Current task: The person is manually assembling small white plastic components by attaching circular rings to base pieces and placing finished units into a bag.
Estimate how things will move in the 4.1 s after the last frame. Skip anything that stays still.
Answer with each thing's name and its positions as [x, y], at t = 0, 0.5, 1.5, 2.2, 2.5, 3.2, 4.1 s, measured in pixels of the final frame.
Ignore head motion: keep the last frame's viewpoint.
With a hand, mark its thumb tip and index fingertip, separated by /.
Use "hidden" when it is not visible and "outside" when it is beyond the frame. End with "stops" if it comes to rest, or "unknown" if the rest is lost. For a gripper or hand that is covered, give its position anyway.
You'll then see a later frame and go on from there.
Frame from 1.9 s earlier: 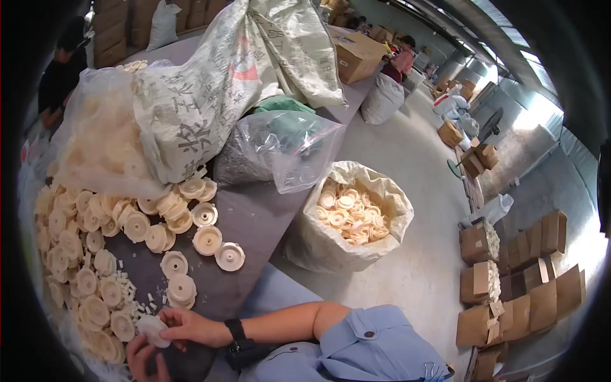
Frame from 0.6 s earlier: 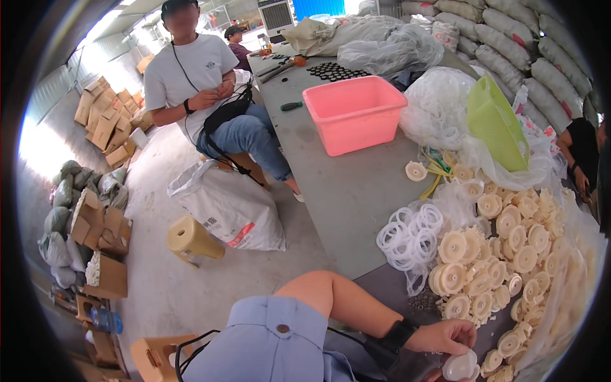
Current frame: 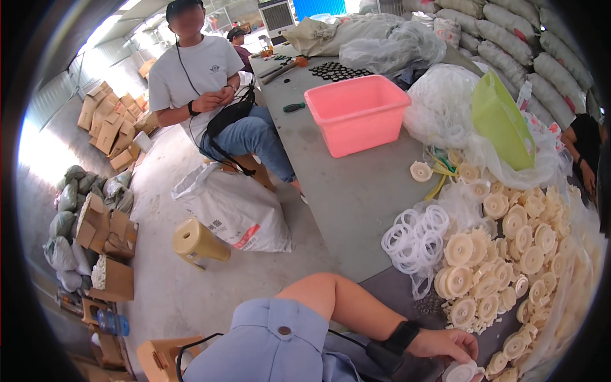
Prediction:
cream plastic round base: [461, 373] [444, 370] outside hidden hidden hidden hidden
translucent white ring: [461, 372] [444, 369] outside hidden hidden hidden hidden
cream plastic round base: hidden hidden [517, 282] [517, 282] [517, 282] [511, 273] [462, 365]
left hand: [468, 362]/[472, 359] [466, 359]/[470, 358] [441, 368]/[468, 358] [423, 378]/[427, 380] outside outside outside
right hand: [473, 372]/[466, 363] [465, 367]/[456, 357] outside outside [495, 316]/[506, 304] [499, 288]/[508, 276] [459, 378]/[461, 374]

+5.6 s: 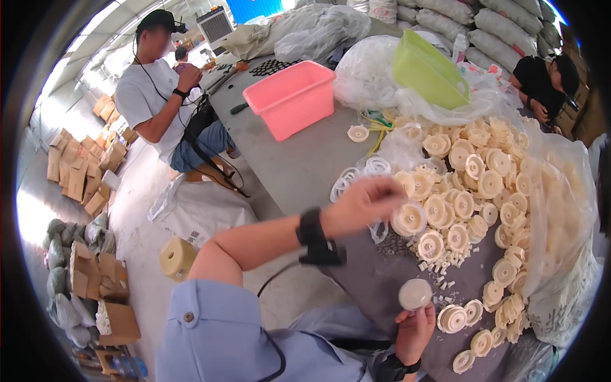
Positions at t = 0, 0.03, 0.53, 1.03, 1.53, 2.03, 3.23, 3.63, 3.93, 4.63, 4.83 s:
cream plastic round base: [415, 295] [419, 294] [444, 303] [442, 304] [446, 306] [421, 307] [430, 293] [408, 310] [430, 341] hidden hidden
translucent white ring: [412, 247] [412, 247] [443, 303] [438, 306] [442, 309] [422, 308] [430, 295] [408, 312] [430, 341] hidden hidden
left hand: [395, 203]/[399, 199] [406, 227]/[410, 224] [449, 289]/[447, 287] [444, 286]/[444, 286] [440, 288]/[444, 288] [439, 288]/[445, 289] [442, 278]/[439, 278] [427, 303]/[416, 302] [436, 297]/[437, 296] [410, 320]/[412, 319] [399, 329]/[402, 325]
right hand: [418, 308]/[417, 301] [421, 308]/[419, 301] [430, 319]/[444, 301] [434, 325]/[452, 305] [433, 322]/[451, 303] [422, 312]/[435, 302] [435, 311]/[433, 302] [428, 314]/[416, 316] [454, 341]/[444, 337] outside [489, 302]/[492, 294]

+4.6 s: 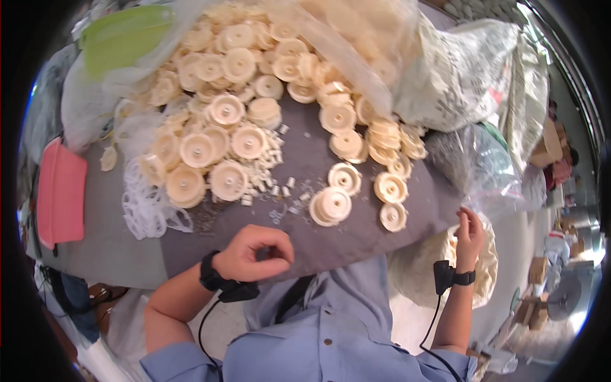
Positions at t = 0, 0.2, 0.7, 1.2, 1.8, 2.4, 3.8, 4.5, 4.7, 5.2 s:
cream plastic round base: [226, 109] [226, 109] [244, 106] [264, 245] [246, 257] [268, 215] [249, 253] [438, 213] hidden hidden
translucent white ring: hidden hidden hidden hidden [116, 223] [268, 217] [248, 250] [438, 212] hidden hidden
left hand: [285, 264]/[286, 261] [287, 281]/[285, 275] [300, 289]/[293, 281] [217, 271]/[216, 267] [114, 231]/[110, 227] [243, 234]/[252, 228] [237, 232]/[239, 241] [226, 264]/[234, 228] [241, 272]/[250, 251] [255, 293]/[269, 283]
right hand: [463, 215]/[462, 208] [342, 166]/[336, 156] [236, 110]/[238, 105] [281, 245]/[276, 239] [260, 253]/[256, 252] [294, 212]/[278, 214] [267, 233]/[252, 247] [437, 231]/[443, 217] [476, 255]/[492, 248] [301, 168]/[294, 152]

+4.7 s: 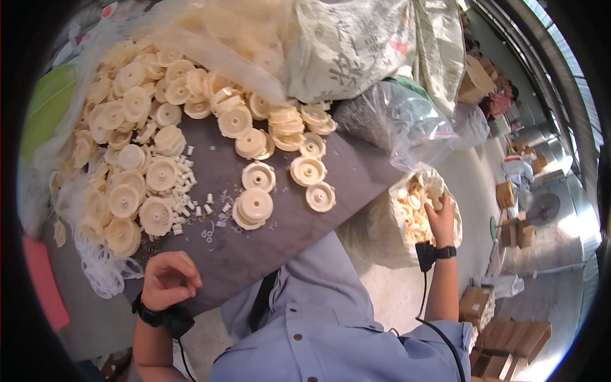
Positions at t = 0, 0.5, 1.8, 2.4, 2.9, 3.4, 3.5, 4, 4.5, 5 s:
cream plastic round base: [123, 201] [123, 201] [198, 269] [189, 237] [203, 222] [209, 219] [206, 217] [197, 244] [176, 248] [246, 223]
translucent white ring: hidden hidden hidden [178, 257] [206, 222] [211, 220] [208, 217] [197, 243] [176, 246] [246, 222]
left hand: [189, 295]/[190, 273] [211, 311]/[218, 298] [103, 294]/[97, 287] [155, 267]/[156, 263] [192, 229]/[188, 229] [190, 229]/[190, 221] [186, 230]/[187, 223] [172, 232]/[181, 222] [155, 224]/[163, 208] [171, 231]/[171, 215]
right hand: [428, 203]/[442, 192] [210, 178]/[198, 166] [210, 262]/[204, 260] [205, 240]/[198, 233] [221, 238]/[216, 213] [217, 233]/[217, 200] [218, 232]/[217, 200] [208, 244]/[203, 225] [190, 239]/[181, 235] [265, 204]/[259, 216]

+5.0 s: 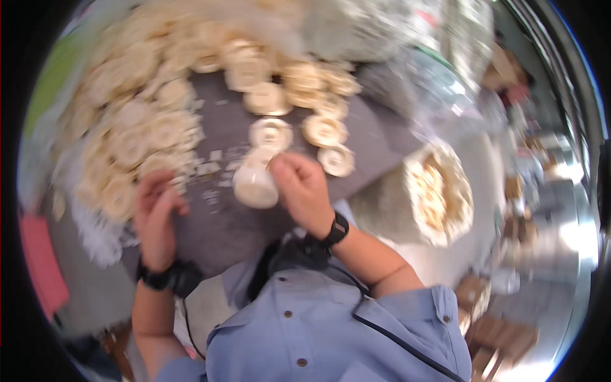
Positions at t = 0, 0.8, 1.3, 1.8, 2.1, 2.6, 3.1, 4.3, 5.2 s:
cream plastic round base: [118, 198] [118, 198] [116, 201] [140, 199] [156, 211] [169, 181] [165, 208] [417, 154] hidden
translucent white ring: hidden hidden hidden hidden [58, 240] [164, 188] [163, 204] [415, 153] hidden
left hand: [170, 193]/[172, 175] [162, 244]/[156, 233] [92, 253]/[85, 242] [84, 247]/[81, 241] [62, 256]/[58, 254] [144, 201]/[143, 201] [140, 207]/[143, 205] [171, 268]/[171, 223] [101, 252]/[87, 245]
right hand: [279, 164]/[271, 177] [234, 175]/[225, 165] [137, 209]/[128, 200] [155, 189]/[152, 184] [174, 201]/[166, 206] [188, 194]/[180, 183] [182, 199]/[169, 206] [425, 155]/[422, 153] [124, 203]/[101, 201]

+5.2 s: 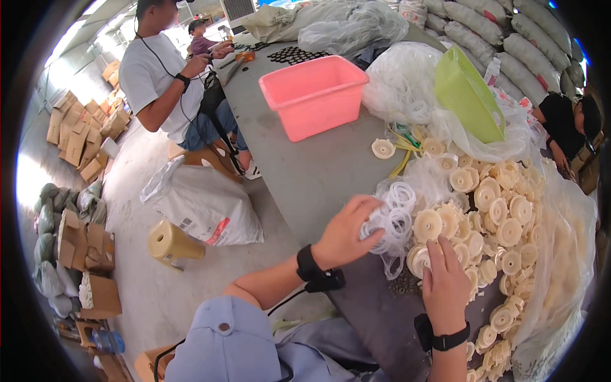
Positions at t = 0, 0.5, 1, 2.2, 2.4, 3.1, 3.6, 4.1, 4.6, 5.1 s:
cream plastic round base: [428, 225] [428, 225] [418, 229] [462, 261] [463, 260] [465, 253] [462, 256] [459, 259] [468, 260] [462, 268]
translucent white ring: hidden hidden [392, 227] [466, 271] [469, 271] [463, 262] [464, 261] [460, 262] [466, 263] [460, 270]
left hand: [385, 236]/[390, 218] [380, 225]/[384, 218] [391, 232]/[397, 225] [448, 262]/[456, 257] [447, 269]/[455, 264] [450, 256]/[454, 251] [448, 253]/[451, 248] [449, 254]/[452, 249] [449, 255]/[449, 251] [445, 251]/[448, 249]
right hand: [433, 270]/[436, 248] [426, 250]/[427, 237] [410, 246]/[409, 236] [475, 262]/[476, 261] [477, 264]/[479, 262] [479, 267]/[479, 258] [474, 271]/[475, 260] [473, 270]/[473, 262] [475, 276]/[475, 263] [461, 290]/[462, 278]

